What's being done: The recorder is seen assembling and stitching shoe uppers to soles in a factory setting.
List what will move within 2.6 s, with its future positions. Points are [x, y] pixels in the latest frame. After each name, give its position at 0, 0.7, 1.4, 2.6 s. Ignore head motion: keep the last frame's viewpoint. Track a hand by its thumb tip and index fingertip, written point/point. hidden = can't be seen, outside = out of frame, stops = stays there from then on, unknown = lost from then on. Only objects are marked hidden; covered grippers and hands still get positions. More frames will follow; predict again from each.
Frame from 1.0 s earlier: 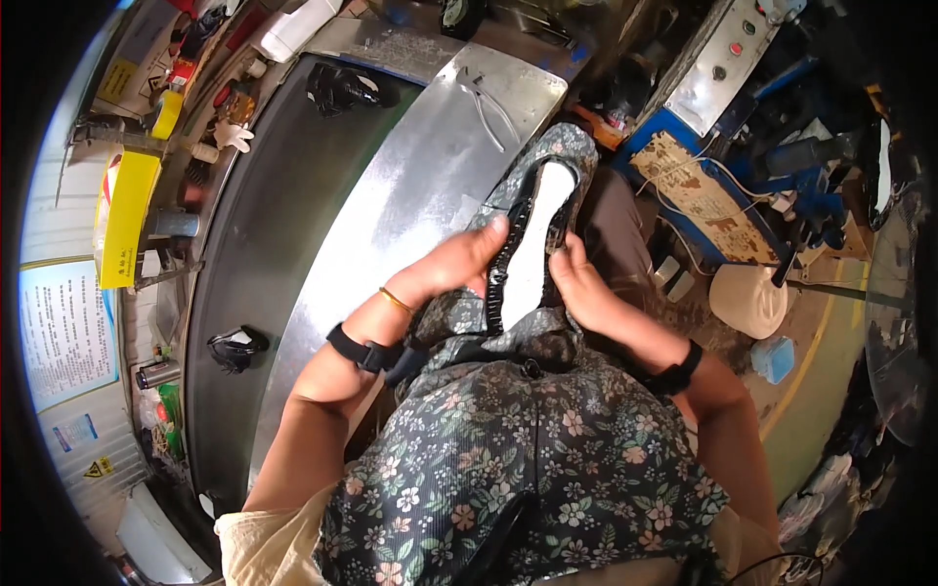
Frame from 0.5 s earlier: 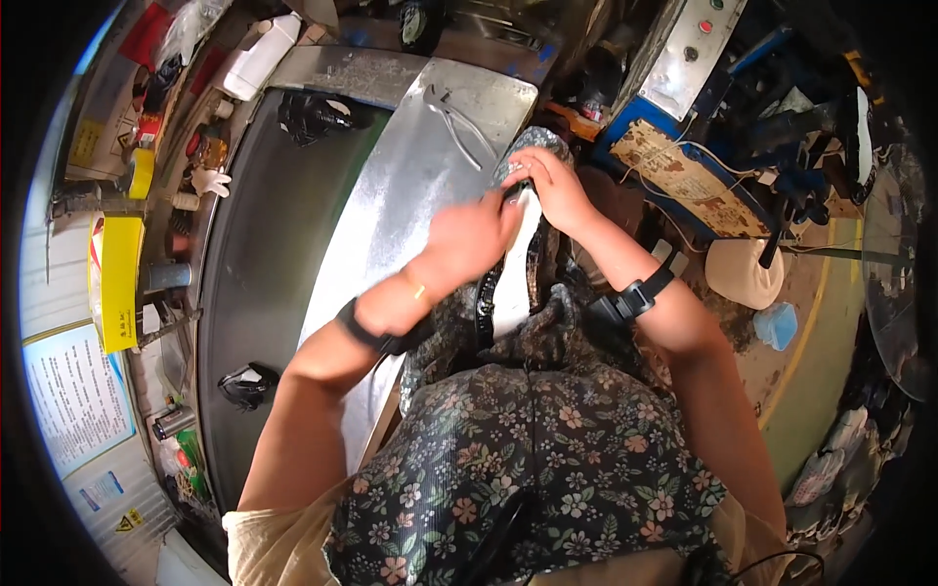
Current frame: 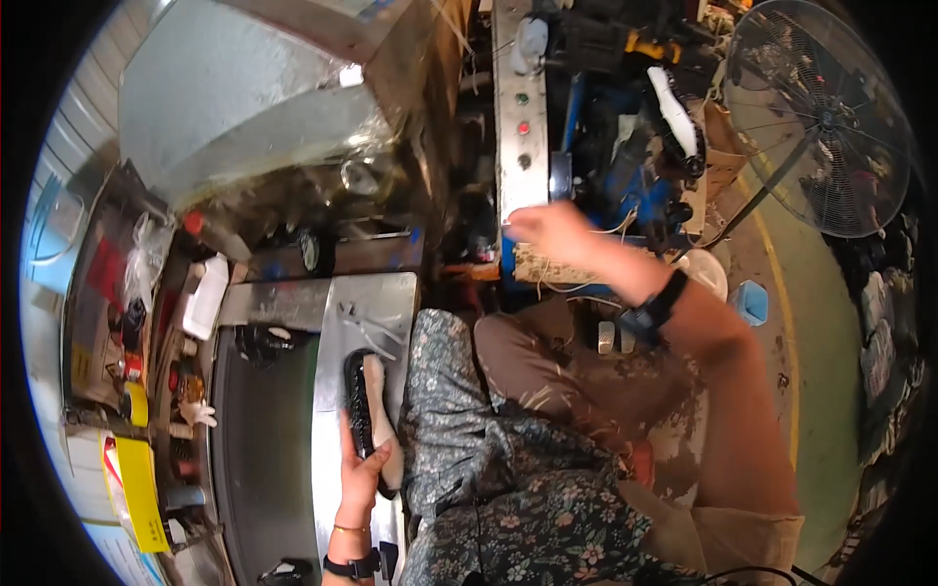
black lace-up shoe with white insole: [372, 418] [337, 429] [344, 406] [678, 99]
black lace-up shoe with white insole: [674, 120] [437, 338] [364, 270] [346, 236]
left hand: [392, 447]/[354, 416] [365, 350]/[397, 324] [370, 416]/[322, 407] [422, 428]/[418, 411]
right hand: [517, 230]/[514, 226] [514, 402]/[516, 297] [383, 276]/[388, 251] [681, 120]/[682, 84]

